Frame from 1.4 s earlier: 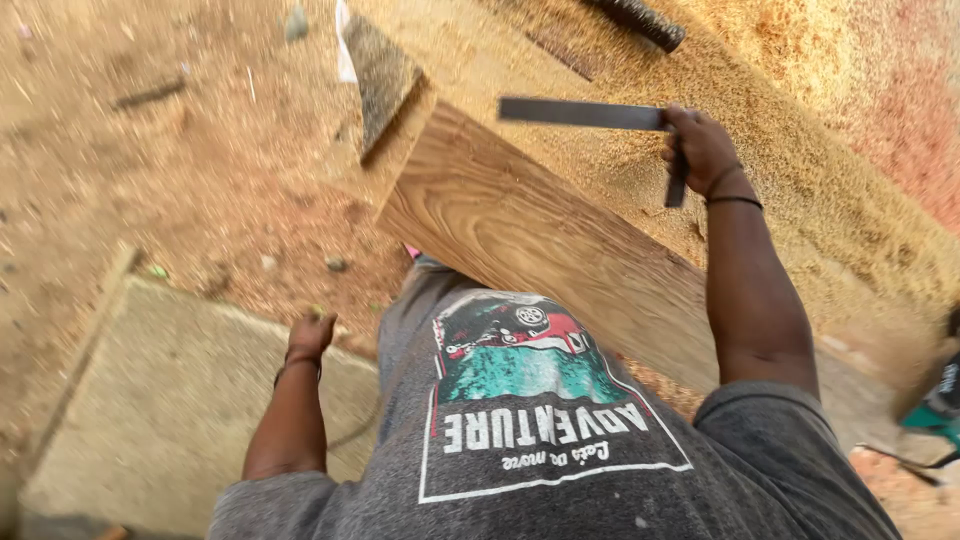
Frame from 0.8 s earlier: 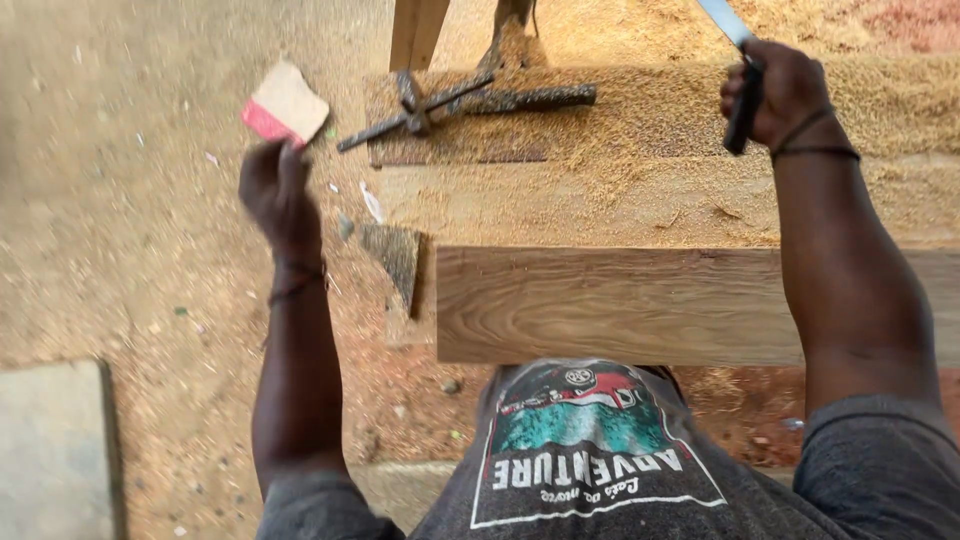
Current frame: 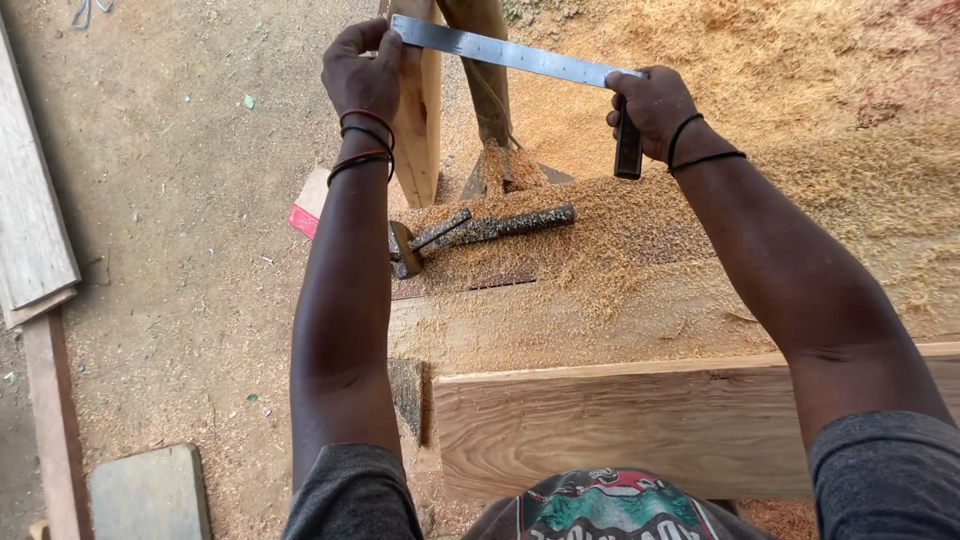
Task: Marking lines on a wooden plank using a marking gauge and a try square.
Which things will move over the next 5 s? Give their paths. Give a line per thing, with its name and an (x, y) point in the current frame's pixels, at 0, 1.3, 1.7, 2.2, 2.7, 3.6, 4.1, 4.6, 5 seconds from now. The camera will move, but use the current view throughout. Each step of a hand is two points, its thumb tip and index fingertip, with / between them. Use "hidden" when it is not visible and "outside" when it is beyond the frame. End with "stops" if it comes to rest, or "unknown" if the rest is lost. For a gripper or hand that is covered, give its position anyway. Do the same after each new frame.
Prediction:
metal try square: (540, 62) (584, 79) (715, 228) (726, 252) stops
wooden marking gauge: (410, 247) (410, 247) (412, 254) (286, 278) (394, 417) (437, 397) (444, 399) (438, 424) (438, 429)
right hand: (611, 74)/(617, 85) (640, 100)/(632, 111) (791, 232)/(790, 249) (631, 324)/(652, 288) (463, 487)/(456, 460) (492, 444)/(489, 446) (502, 432)/(497, 452) (498, 454)/(492, 472) (493, 484)/(482, 494)

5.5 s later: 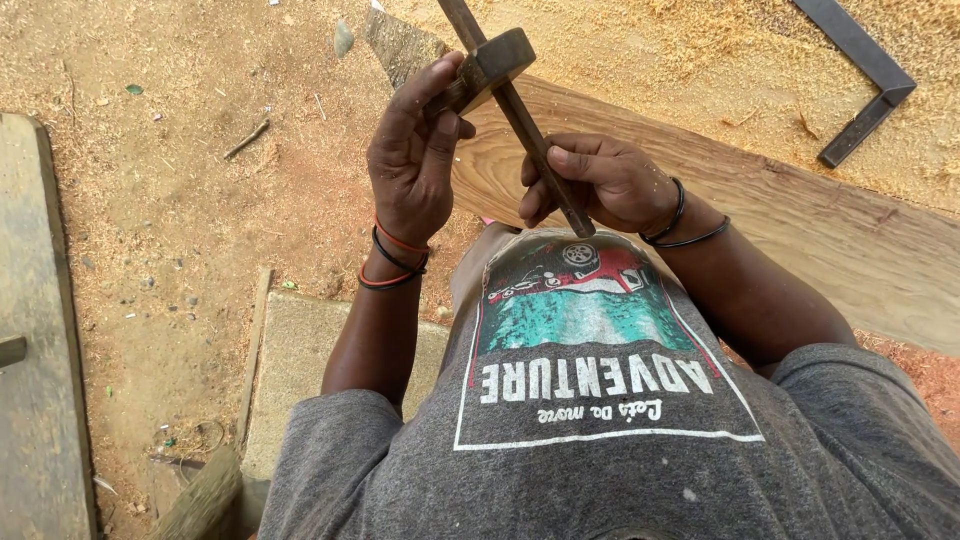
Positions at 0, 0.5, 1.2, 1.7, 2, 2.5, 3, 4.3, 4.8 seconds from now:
wooden marking gauge: (494, 69) (479, 87) (473, 80) (397, 16) (396, 6) (393, 15) outside (501, 143) (524, 169)
left hand: (448, 118)/(444, 78) (461, 125)/(436, 62) (445, 130)/(418, 71) (360, 171)/(327, 126) (350, 184)/(323, 147) (356, 173)/(332, 136) (362, 178)/(340, 142) (502, 204)/(496, 115) (522, 219)/(530, 153)
right hand: (561, 148)/(527, 176) (568, 145)/(525, 182) (557, 123)/(521, 153) (473, 33)/(473, 15) (468, 30)/(475, 20) (462, 28)/(472, 26) (459, 13)/outside (574, 151)/(558, 161) (560, 173)/(546, 169)

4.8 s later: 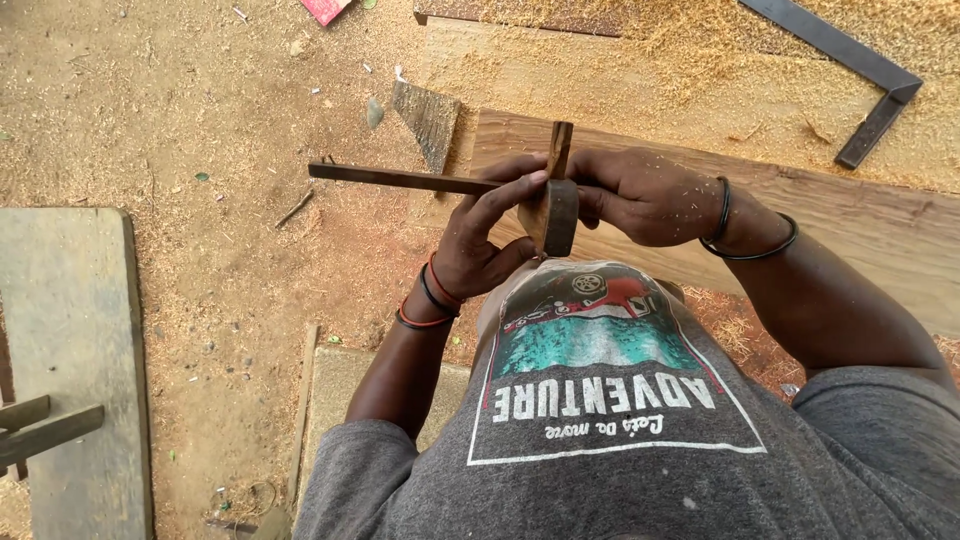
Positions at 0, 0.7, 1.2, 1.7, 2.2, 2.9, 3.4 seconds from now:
wooden marking gauge: (540, 195) (549, 190) (551, 180) (550, 183) (552, 142) (439, 200) (503, 207)
left hand: (543, 240)/(541, 177) (559, 238)/(555, 168) (566, 232)/(557, 152) (567, 246)/(558, 150) (565, 233)/(513, 120) (426, 231)/(450, 180) (490, 233)/(507, 202)
right hand: (573, 195)/(561, 194) (590, 166)/(568, 159) (589, 151)/(571, 128) (559, 250)/(554, 117) (598, 173)/(556, 124) (807, 77)/(840, 50) (891, 84)/(890, 76)

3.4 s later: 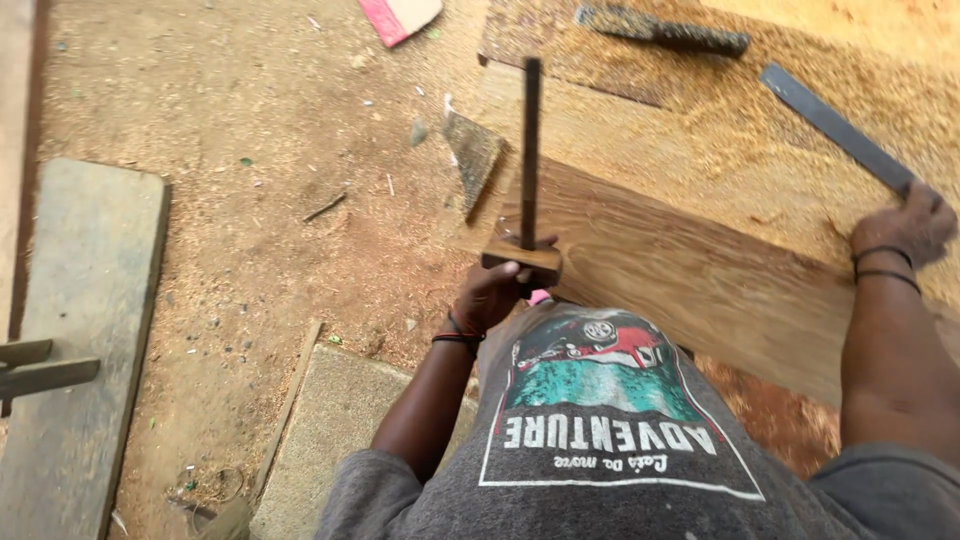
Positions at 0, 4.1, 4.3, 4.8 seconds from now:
metal try square: (855, 144) (240, 110) (274, 92) (453, 149)
wooden marking gauge: (526, 245) (483, 180) (483, 170) (542, 149)
left hand: (511, 267)/(531, 241) (447, 199)/(457, 188) (440, 190)/(452, 180) (406, 154)/(422, 154)
right hand: (909, 196)/(909, 188) (543, 225)/(539, 221) (540, 165)/(534, 167) (661, 138)/(649, 151)

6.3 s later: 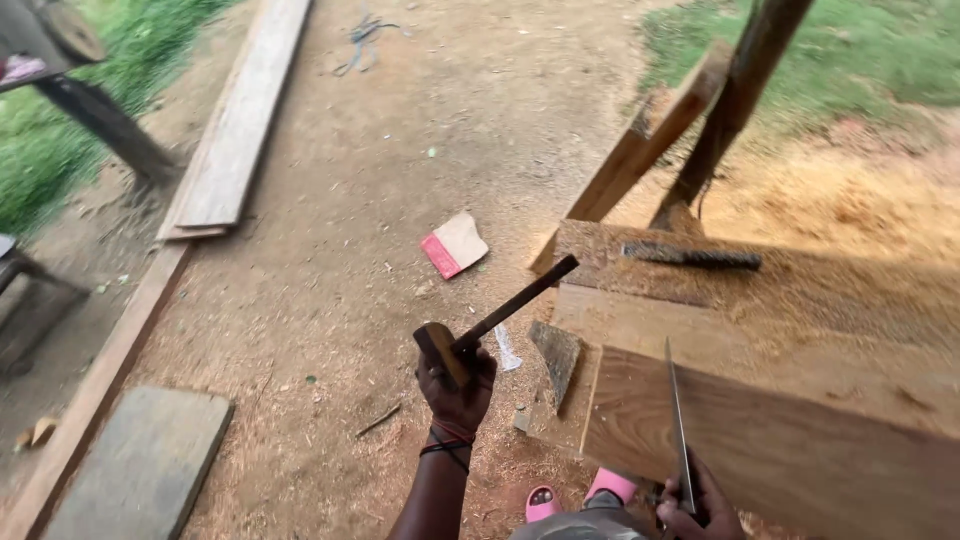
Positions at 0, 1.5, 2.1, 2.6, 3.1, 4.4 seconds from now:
metal try square: (681, 442) outside outside outside outside (902, 497)
wooden marking gauge: (462, 343) (715, 508) (692, 486) (676, 460) hidden (556, 334)
left hand: (425, 348)/(451, 336) (687, 482)/(742, 495) (664, 467)/(707, 464) (636, 433)/(674, 421) unknown
right hand: (670, 511)/(683, 457) outside outside outside outside outside

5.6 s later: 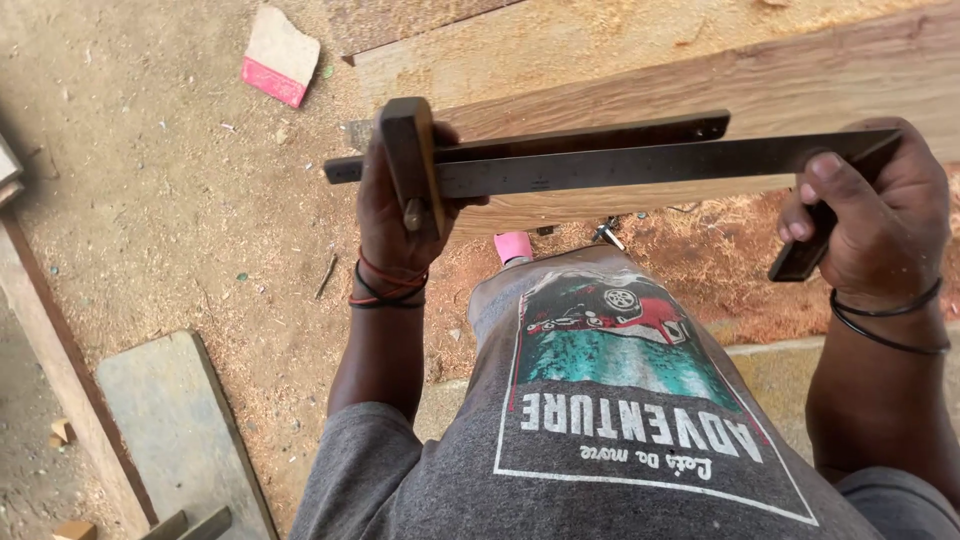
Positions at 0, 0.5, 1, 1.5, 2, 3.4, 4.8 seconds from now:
metal try square: (705, 159) (701, 171) (687, 178) (706, 162) (710, 164) (686, 164) (709, 166)
wooden marking gauge: (417, 159) (395, 174) (384, 181) (334, 120) (309, 124) (397, 170) (277, 129)
left hand: (381, 144)/(419, 111) (347, 162)/(403, 127) (327, 163)/(383, 125) (317, 71)/(308, 113) (276, 79)/(304, 102) (352, 149)/(404, 126) (233, 93)/(263, 110)
right hand: (828, 155)/(837, 157) (839, 174)/(848, 171) (820, 182)/(833, 182) (817, 174)/(818, 222) (799, 168)/(803, 210) (783, 165)/(787, 186) (803, 184)/(799, 191)

